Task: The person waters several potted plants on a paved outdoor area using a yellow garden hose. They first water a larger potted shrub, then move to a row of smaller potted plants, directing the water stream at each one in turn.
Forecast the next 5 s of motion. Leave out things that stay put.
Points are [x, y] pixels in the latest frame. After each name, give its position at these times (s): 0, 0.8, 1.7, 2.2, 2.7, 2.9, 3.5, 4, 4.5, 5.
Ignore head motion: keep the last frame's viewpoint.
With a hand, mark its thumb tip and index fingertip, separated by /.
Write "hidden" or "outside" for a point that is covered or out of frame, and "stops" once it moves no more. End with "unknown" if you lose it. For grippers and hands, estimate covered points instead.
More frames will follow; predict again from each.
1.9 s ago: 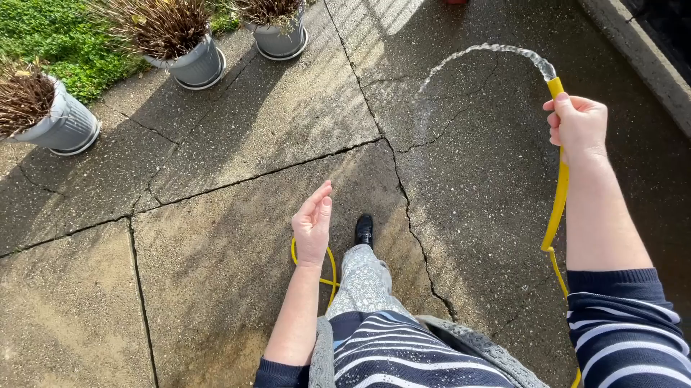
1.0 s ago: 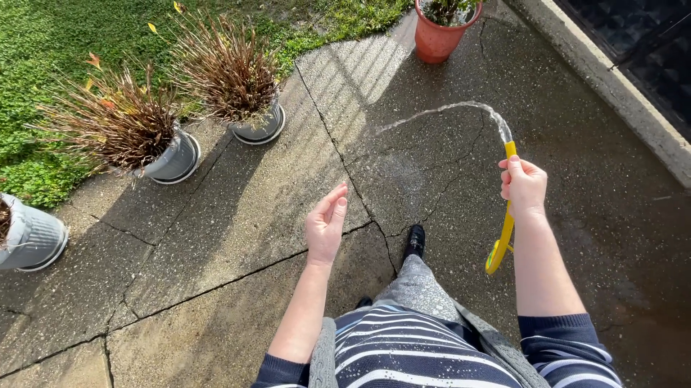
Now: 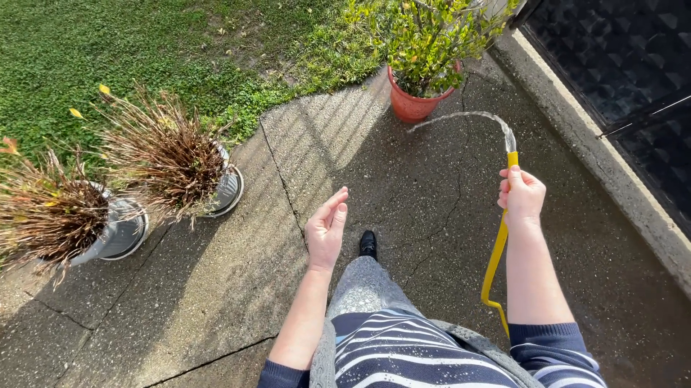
yellow garden hose: [497, 253] [477, 124] [515, 83] [516, 83] [520, 82] [520, 83] [522, 87] stops
left hand: [345, 206]/[348, 194] [370, 63]/[371, 52] [446, 33]/[445, 23] [456, 25]/[450, 11] [464, 25]/[457, 10] [464, 26]/[457, 10] [470, 19]/[462, 1] [475, 19]/outside [475, 17]/outside [477, 9]/outside
right hand: [517, 164]/[501, 173] [498, 44]/[485, 54] [508, 23]/[499, 35] [508, 29]/[499, 40] [516, 29]/[505, 40] [515, 31]/[504, 41] [516, 34]/[505, 46] [521, 37]/[509, 47] stops

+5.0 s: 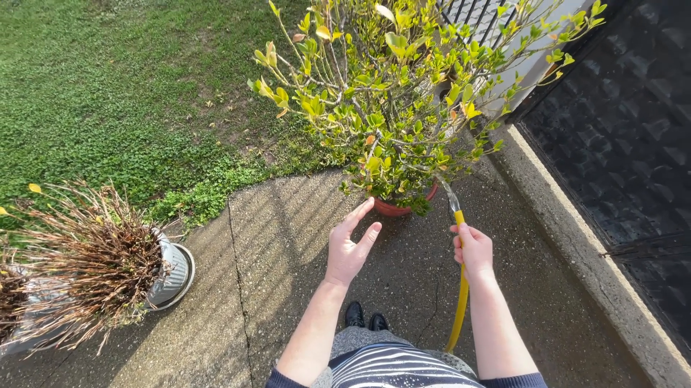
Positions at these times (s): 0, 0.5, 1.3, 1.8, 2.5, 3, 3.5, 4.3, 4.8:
yellow garden hose: [463, 293] [465, 295] [470, 303] [467, 301] [466, 301] [460, 300] [461, 299] [444, 311] [402, 325]
left hand: [380, 226]/[373, 201] [383, 231]/[377, 207] [388, 236]/[382, 211] [390, 233]/[385, 208] [391, 235]/[387, 212] [386, 234]/[381, 211] [378, 235]/[373, 213] [347, 262]/[337, 242] [269, 301]/[256, 281]
right hand: [463, 223]/[452, 228] [465, 224]/[452, 230] [469, 228]/[457, 233] [466, 226]/[455, 231] [467, 226]/[456, 230] [461, 226]/[449, 232] [461, 229]/[449, 234] [422, 243]/[413, 249] [373, 258]/[368, 266]

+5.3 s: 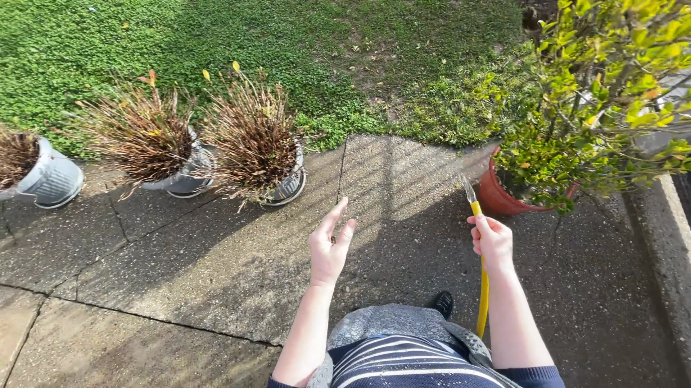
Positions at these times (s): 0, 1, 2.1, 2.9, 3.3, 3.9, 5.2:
yellow garden hose: [484, 286] [338, 219] [230, 180] [128, 149] [136, 155] [119, 219] [70, 221]
left hand: [355, 221]/[348, 200] [184, 194]/[177, 179] [70, 90]/[68, 74] outside outside outside outside
right hand: [479, 214]/[470, 219] [314, 160]/[312, 169] [219, 128]/[218, 139] [127, 152]/[126, 161] [135, 161]/[134, 168] [137, 158]/[136, 166] [101, 153]/[103, 159]

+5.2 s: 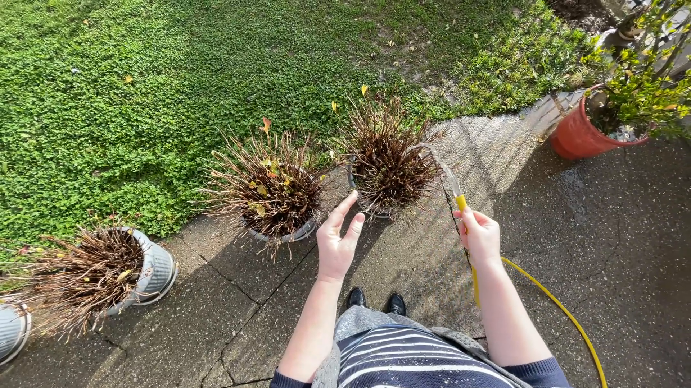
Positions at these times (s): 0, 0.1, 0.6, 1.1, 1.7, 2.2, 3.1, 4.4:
yellow garden hose: [475, 282] [480, 283] [536, 284] [534, 288] [532, 290] [536, 293] [554, 307] [560, 310]
left hand: [363, 216]/[357, 194] [367, 216]/[360, 195] [376, 223]/[369, 200] [368, 228]/[360, 206] [364, 230]/[357, 208] [368, 228]/[361, 206] [386, 230]/[380, 207] [384, 226]/[378, 202]
right hand: [467, 207]/[457, 213] [469, 209]/[459, 216] [467, 217]/[457, 225] [458, 221]/[450, 229] [456, 224]/[449, 233] [457, 235]/[451, 246] [482, 252]/[476, 264] [514, 224]/[500, 232]

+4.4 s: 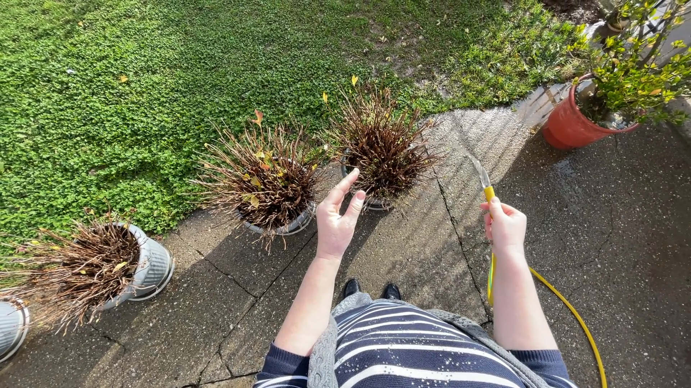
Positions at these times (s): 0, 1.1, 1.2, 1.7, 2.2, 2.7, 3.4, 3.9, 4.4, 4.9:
yellow garden hose: [540, 278] [525, 258] [525, 258] [523, 260] [520, 263] [519, 265] [523, 269] [525, 271] [527, 273] [524, 267]
left hand: [364, 194]/[358, 172] [354, 181]/[349, 161] [355, 182]/[349, 163] [358, 189]/[351, 168] [355, 194]/[348, 173] stops
right hand: [495, 197]/[482, 206] [460, 188]/[452, 198] [460, 190]/[451, 200] [453, 204]/[448, 215] [441, 213]/[437, 224] [448, 202]/[441, 210] [449, 211]/[443, 221] [459, 199]/[450, 208] [463, 200]/[454, 208] [454, 205]/[448, 214]

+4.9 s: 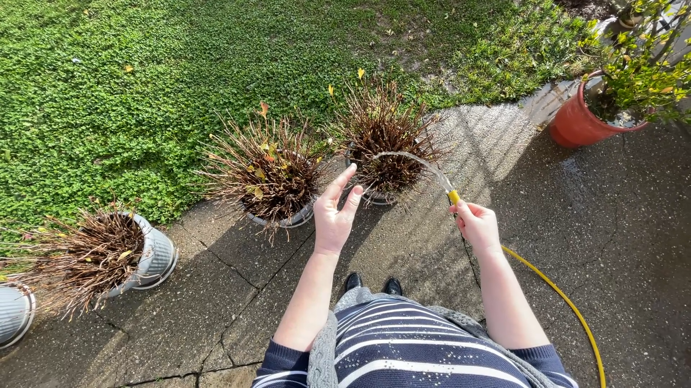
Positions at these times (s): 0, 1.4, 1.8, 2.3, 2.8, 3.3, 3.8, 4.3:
yellow garden hose: [528, 263] [538, 265] [532, 263] [539, 272] [536, 271] [534, 267] stops
left hand: [361, 188]/[355, 167] [384, 207]/[380, 186] [382, 207]/[378, 187] [377, 208]/[374, 189] [378, 208]/[375, 189] [379, 209]/[376, 189] [379, 209]/[375, 189] [374, 207]/[370, 187]
right hand: [459, 200]/[453, 209] [476, 196]/[464, 202] [466, 201]/[456, 208] [484, 199]/[472, 205] [470, 204]/[461, 212] [467, 216]/[460, 227] [457, 227]/[453, 238] [460, 220]/[454, 231]

